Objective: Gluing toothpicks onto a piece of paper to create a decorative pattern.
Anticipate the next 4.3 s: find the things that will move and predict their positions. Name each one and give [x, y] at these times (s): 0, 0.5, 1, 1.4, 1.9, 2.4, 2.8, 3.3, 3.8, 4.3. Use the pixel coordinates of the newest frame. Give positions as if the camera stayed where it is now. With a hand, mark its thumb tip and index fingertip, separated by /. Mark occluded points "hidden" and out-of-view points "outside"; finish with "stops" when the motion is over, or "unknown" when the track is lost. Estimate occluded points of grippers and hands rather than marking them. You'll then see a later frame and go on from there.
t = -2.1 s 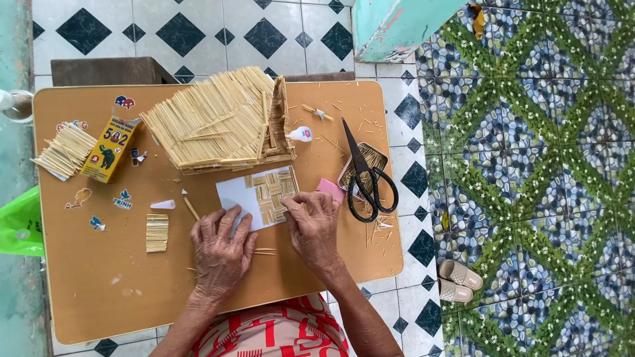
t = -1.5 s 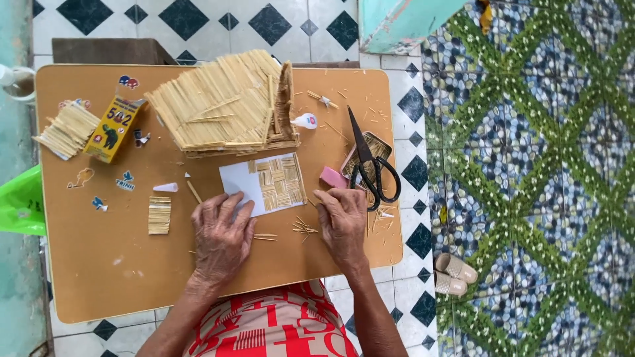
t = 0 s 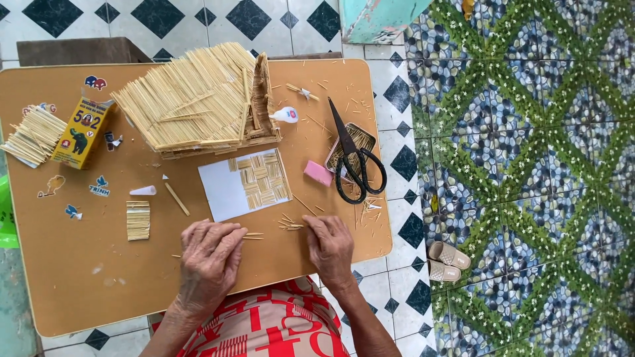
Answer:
small bunch of short toothpick pieces: [290, 223] [290, 223] [287, 222] [287, 223] [285, 223] [286, 221] [288, 223] [282, 227] [283, 227] [274, 235]
left hand: [242, 237]/[245, 229] [272, 242]/[277, 229] [275, 227]/[277, 221] [277, 229]/[278, 223] [272, 230]/[272, 223] [276, 229]/[276, 222] [277, 229]/[277, 216] [276, 227]/[279, 224] [281, 233]/[283, 228] [271, 233]/[274, 242]
right hand: [305, 227]/[305, 216] [305, 235]/[297, 222] [302, 227]/[300, 217] [295, 230]/[298, 212] [285, 221]/[290, 222] [293, 217]/[295, 221] [296, 225]/[296, 228] [279, 235]/[281, 229] [288, 231]/[288, 226] [273, 242]/[277, 239]

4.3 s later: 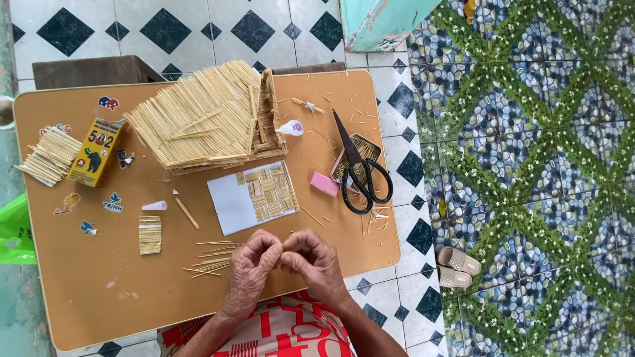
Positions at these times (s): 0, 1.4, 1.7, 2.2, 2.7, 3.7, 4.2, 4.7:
small bunch of short toothpick pieces: [283, 248] [283, 246] [283, 243] [284, 241] [279, 238] [288, 233] stops
left hand: [279, 246]/[283, 255] [278, 249]/[286, 250] [279, 248]/[285, 247] [278, 245]/[282, 247] [273, 240]/[278, 244] [237, 196]/[239, 199] [241, 193]/[242, 197] [231, 196]/[232, 200]
right hand: [282, 256]/[285, 252] [285, 251]/[286, 237] [284, 246]/[287, 244] [284, 244]/[288, 250] [279, 242]/[279, 246] [293, 238]/[292, 242] stops

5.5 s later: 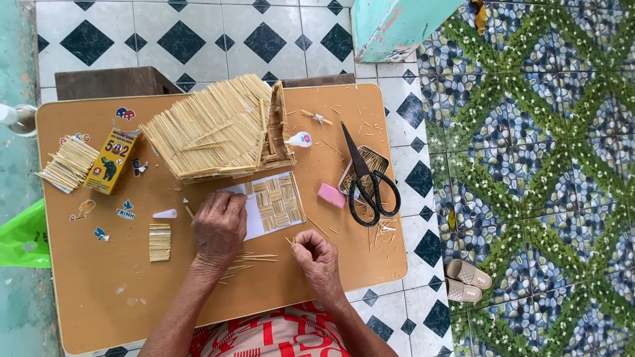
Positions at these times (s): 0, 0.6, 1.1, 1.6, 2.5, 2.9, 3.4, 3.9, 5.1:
small bunch of short toothpick pieces: [291, 241] [289, 242] [292, 242] [294, 244] [259, 242] [257, 244] [259, 252] [253, 248] [265, 230]
left hand: [239, 199]/[243, 199] [232, 189]/[230, 196] [238, 189]/[233, 194] [236, 191]/[233, 193] [255, 249]/[258, 244] [254, 242]/[256, 245] [264, 253]/[271, 251] [253, 239]/[258, 239] [229, 199]/[230, 205]
right hand: [296, 245]/[294, 249] [293, 246]/[293, 249] [296, 246]/[295, 250] [298, 248]/[298, 251] [260, 248]/[258, 253] [252, 250]/[260, 247] [251, 267]/[255, 239] [247, 258]/[257, 226] [265, 226]/[263, 231]

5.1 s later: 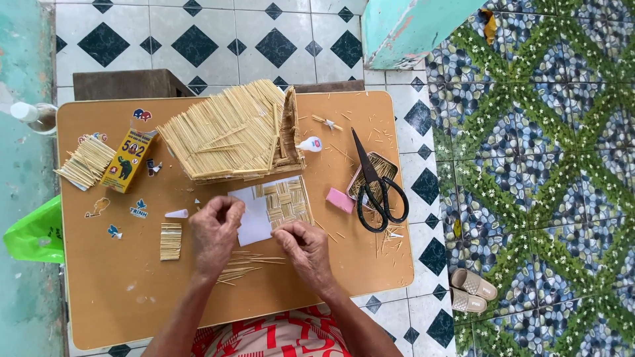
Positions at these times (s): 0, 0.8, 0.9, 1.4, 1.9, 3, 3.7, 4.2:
small bunch of short toothpick pieces: [274, 233] [291, 231] [291, 231] [292, 232] [292, 235] [308, 244] stops
left hand: [239, 202]/[240, 208] [240, 186]/[242, 188] [242, 186]/[243, 189] [241, 188]/[242, 192] [248, 213]/[249, 219] [260, 241]/[261, 239] [247, 227]/[248, 225] [248, 225]/[248, 223]
right hand: [274, 230]/[272, 234] [296, 229]/[292, 234] [296, 229]/[292, 234] [295, 229]/[291, 234] [292, 233]/[291, 234] [312, 246]/[314, 245] [315, 246]/[317, 246] [316, 243]/[318, 244]

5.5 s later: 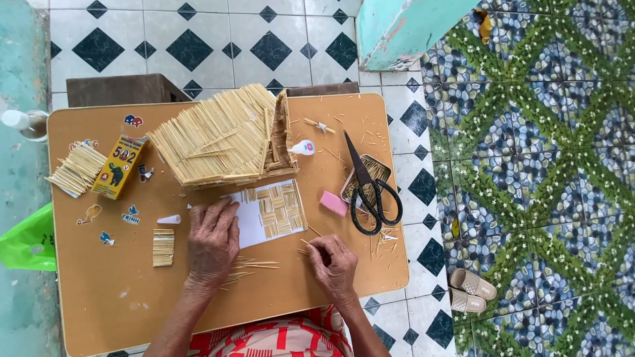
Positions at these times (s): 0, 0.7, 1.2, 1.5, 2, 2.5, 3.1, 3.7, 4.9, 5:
left hand: [234, 214]/[236, 202] [235, 223]/[239, 210] [238, 229]/[240, 217] [235, 221]/[235, 210] [233, 205]/[235, 197] [267, 253]/[265, 252] [278, 252]/[275, 253] [254, 248]/[254, 249] [293, 253]/[290, 238] [285, 253]/[287, 246]
right hand: [310, 244]/[311, 246] [309, 243]/[311, 245] [310, 244]/[312, 247] [310, 245]/[312, 245] [311, 244]/[313, 245] [273, 253]/[279, 254] [292, 252]/[292, 248] [327, 244]/[332, 238] [312, 245]/[312, 238] [292, 256]/[291, 253]

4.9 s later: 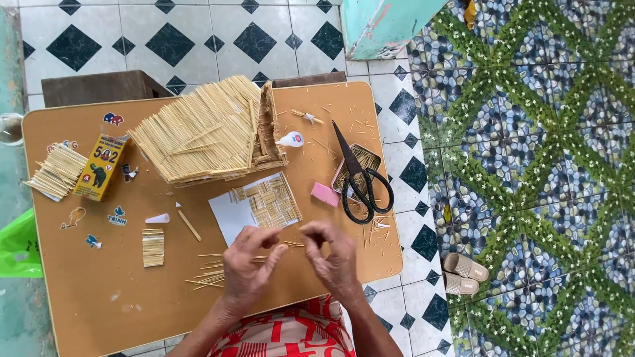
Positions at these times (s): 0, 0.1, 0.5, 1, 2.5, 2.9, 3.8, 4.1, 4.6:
left hand: [285, 245]/[280, 230] [277, 246]/[279, 239] [244, 225]/[243, 217] [227, 208]/[227, 201] [225, 203]/[225, 193] [226, 202]/[226, 193] [225, 202]/[225, 192] [225, 201]/[225, 190] [225, 199]/[226, 185]
right hand: [304, 236]/[303, 229] [284, 248]/[282, 246] [274, 210]/[277, 210] [256, 184]/[258, 186] [254, 192]/[252, 192] [254, 193]/[254, 195] [251, 193]/[250, 194] stops

